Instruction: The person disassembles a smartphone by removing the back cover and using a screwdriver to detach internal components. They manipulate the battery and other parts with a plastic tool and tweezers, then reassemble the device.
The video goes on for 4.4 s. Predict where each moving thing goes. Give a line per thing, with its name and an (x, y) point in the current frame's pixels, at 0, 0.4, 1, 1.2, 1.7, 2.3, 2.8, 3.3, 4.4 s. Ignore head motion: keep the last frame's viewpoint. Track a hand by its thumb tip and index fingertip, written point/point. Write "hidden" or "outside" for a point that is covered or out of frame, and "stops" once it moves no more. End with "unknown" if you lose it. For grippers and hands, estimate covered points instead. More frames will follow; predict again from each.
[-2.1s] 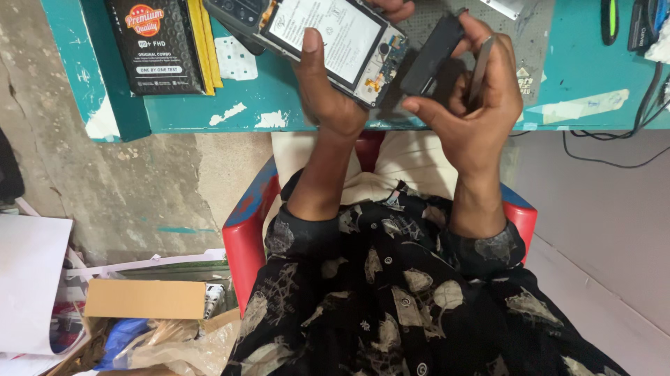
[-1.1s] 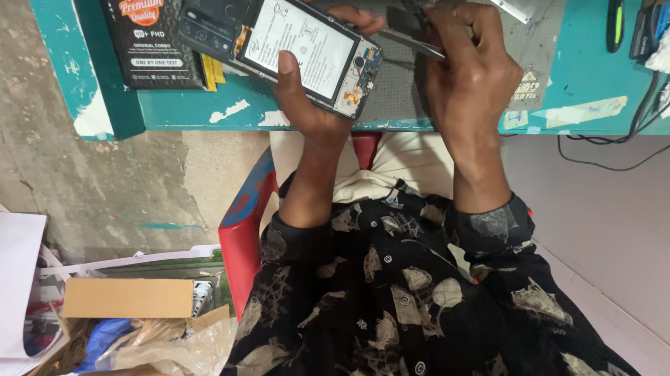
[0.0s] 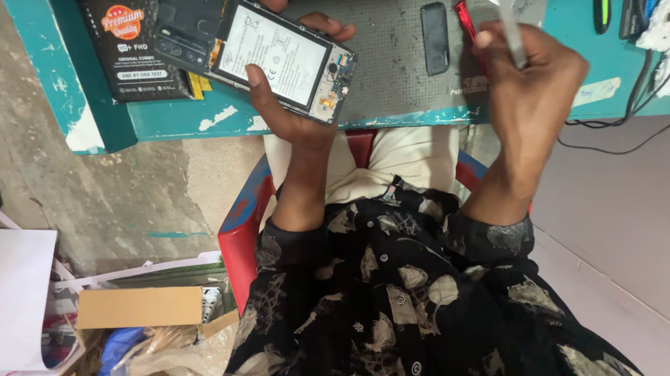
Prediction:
opened smartphone with exposed battery: (256, 52) (261, 53) (249, 51) (251, 46) (252, 50) (253, 52) (255, 50) (255, 55) (306, 42)
metal tweezers: (512, 31) (461, 31) (407, 22) (418, 12) outside outside outside (453, 39) (540, 42)
left hand: (254, 75)/(288, 5) (254, 75)/(286, 7) (243, 72)/(275, 1) (245, 72)/(272, 1) (246, 77)/(269, 7) (248, 77)/(271, 6) (248, 74)/(275, 4) (250, 78)/(278, 8) (286, 68)/(330, 3)
right hand: (486, 38)/(489, 29) (442, 33)/(449, 12) (419, 20)/(417, 7) outside outside outside outside (439, 43)/(461, 16) (525, 58)/(544, 24)

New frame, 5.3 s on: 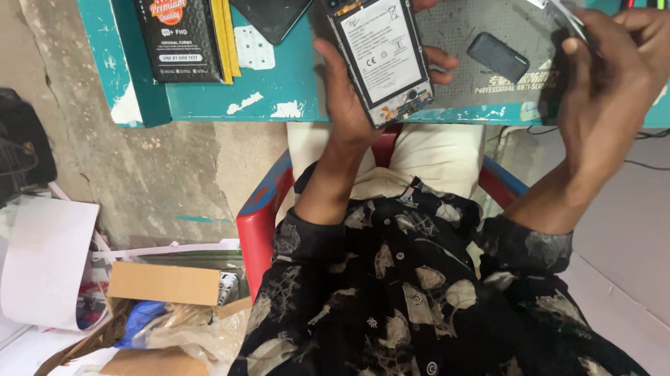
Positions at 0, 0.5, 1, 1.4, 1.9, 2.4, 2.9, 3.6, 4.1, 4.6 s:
opened smartphone with exposed battery: (375, 40) (384, 44) (390, 49) (392, 51) (412, 47) (417, 53) (421, 54) (427, 54) (422, 46) (407, 49)
metal tweezers: (571, 21) (556, 16) (571, 22) (580, 24) (574, 7) (574, 7) (574, 7) (574, 7) (574, 7) (559, 11)
left hand: (314, 50)/(404, 3) (324, 49)/(424, 32) (330, 43)/(416, 15) (334, 43)/(421, 18) (354, 47)/(439, 41) (362, 56)/(420, 52) (368, 53)/(424, 48) (398, 61)/(433, 62) (393, 45)/(458, 37) (379, 51)/(443, 39)
right hand: (575, 61)/(588, 33) (566, 51)/(577, 13) (591, 30)/(596, 13) (607, 27)/(600, 18) (488, 55)/(518, 19) (439, 41)/outside (453, 41)/(482, 13) (459, 29)/(482, 7) (521, 76)/(548, 49) (565, 52)/(585, 31)

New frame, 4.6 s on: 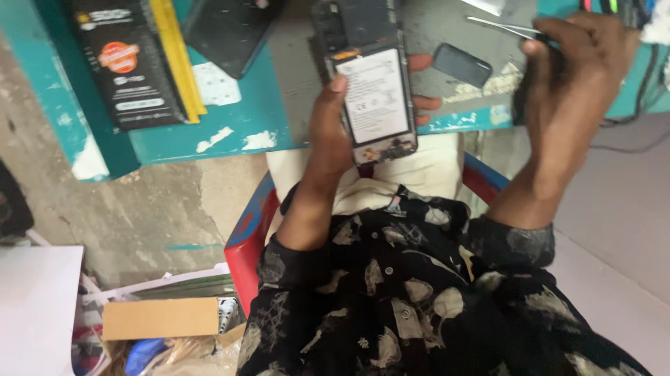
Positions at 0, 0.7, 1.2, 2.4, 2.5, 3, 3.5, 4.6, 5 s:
opened smartphone with exposed battery: (370, 71) (386, 66) (382, 66) (387, 55) (390, 55) (386, 53) (390, 53) (390, 54) (385, 58)
metal tweezers: (513, 29) (420, 106) (381, 124) (393, 109) (382, 115) (377, 110) (388, 105) (409, 89) (421, 80)
left hand: (341, 77)/(405, 57) (354, 69)/(394, 66) (357, 73)/(408, 60) (376, 84)/(374, 54) (372, 77)/(381, 57) (371, 75)/(373, 49) (372, 74)/(376, 45) (372, 59)/(397, 55) (369, 58)/(406, 52)
right hand: (527, 58)/(545, 38) (412, 95)/(443, 100) (391, 100)/(405, 111) (395, 82)/(400, 77) (388, 90)/(391, 86) (381, 93)/(381, 87) (385, 76)/(389, 76) (410, 53)/(415, 51) (415, 50)/(419, 40)

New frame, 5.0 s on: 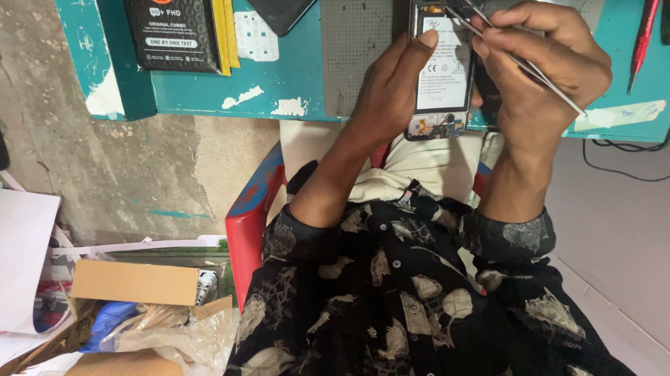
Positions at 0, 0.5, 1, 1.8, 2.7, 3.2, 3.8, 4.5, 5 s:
opened smartphone with exposed battery: (444, 44) (446, 42) (440, 47) (439, 62) (423, 48) (441, 59) (444, 98) (444, 109) (422, 109)
metal tweezers: (518, 59) (469, 88) (451, 99) (441, 127) (506, 119) (558, 95) (579, 117) (564, 104) (517, 143)
left hand: (430, 40)/(463, 43) (406, 53)/(463, 45) (384, 40)/(466, 49) (382, 65)/(470, 56) (369, 36)/(451, 28) (404, 38)/(469, 41) (430, 71)/(461, 69) (435, 77)/(463, 59) (296, 116)/outside
right hand: (477, 40)/(490, 28) (440, 81)/(445, 83) (428, 91)/(434, 91) (422, 144)/(426, 145) (516, 127)/(525, 100) (541, 87)/(568, 75) (556, 104)/(590, 94) (502, 91)/(509, 96) (504, 84)/(515, 69)

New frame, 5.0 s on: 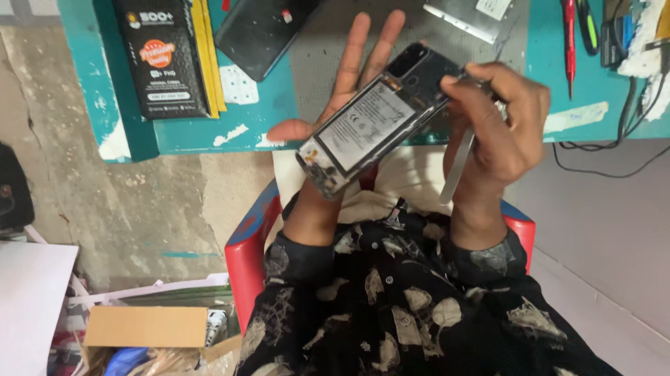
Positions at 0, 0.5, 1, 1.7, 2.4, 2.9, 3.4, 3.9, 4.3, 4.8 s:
opened smartphone with exposed battery: (382, 119) (372, 65) (365, 71) stops
metal tweezers: (468, 141) (460, 110) (476, 126) (467, 123) (462, 114) (433, 127) (434, 124) (433, 127) (444, 130) (420, 132)
left hand: (270, 134)/(363, 24) (400, 99)/(378, 34) (403, 86)/(362, 50) (405, 92)/(359, 54) (406, 83)/(354, 56) (403, 80)/(356, 58) (399, 77)/(357, 57) (400, 83)/(356, 58) (393, 80)/(356, 54) (392, 81)/(355, 44)
right hand: (451, 92)/(452, 78) (429, 90)/(436, 71) (451, 114)/(473, 106) (441, 103)/(458, 98) (432, 89)/(445, 78) (421, 103)/(420, 101) (419, 103)/(417, 101) (411, 109)/(410, 115) (420, 104)/(421, 110) (384, 126)/(391, 125)

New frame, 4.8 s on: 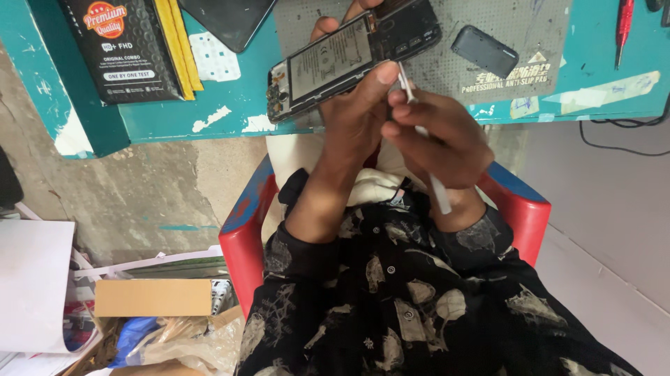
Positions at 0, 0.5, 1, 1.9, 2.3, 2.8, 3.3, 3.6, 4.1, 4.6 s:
metal tweezers: (422, 134) (411, 146) (499, 134) (477, 141) (476, 139) (477, 140) (484, 138) (489, 141) (534, 125) (477, 137)
left hand: (388, 70)/(343, 23) (382, 81)/(346, 35) (397, 83)/(347, 42) (400, 71)/(348, 33) (400, 69)/(348, 33) (401, 70)/(348, 34) (400, 72)/(353, 36) (403, 73)/(354, 34) (412, 74)/(384, 51) (397, 67)/(358, 38)
right hand: (379, 125)/(387, 126) (375, 144)/(381, 140) (476, 103)/(493, 109) (445, 98)/(452, 107) (443, 96)/(452, 106) (446, 93)/(452, 105) (451, 87)/(458, 96) (452, 88)/(458, 95) (464, 74)/(465, 72) (424, 97)/(438, 102)

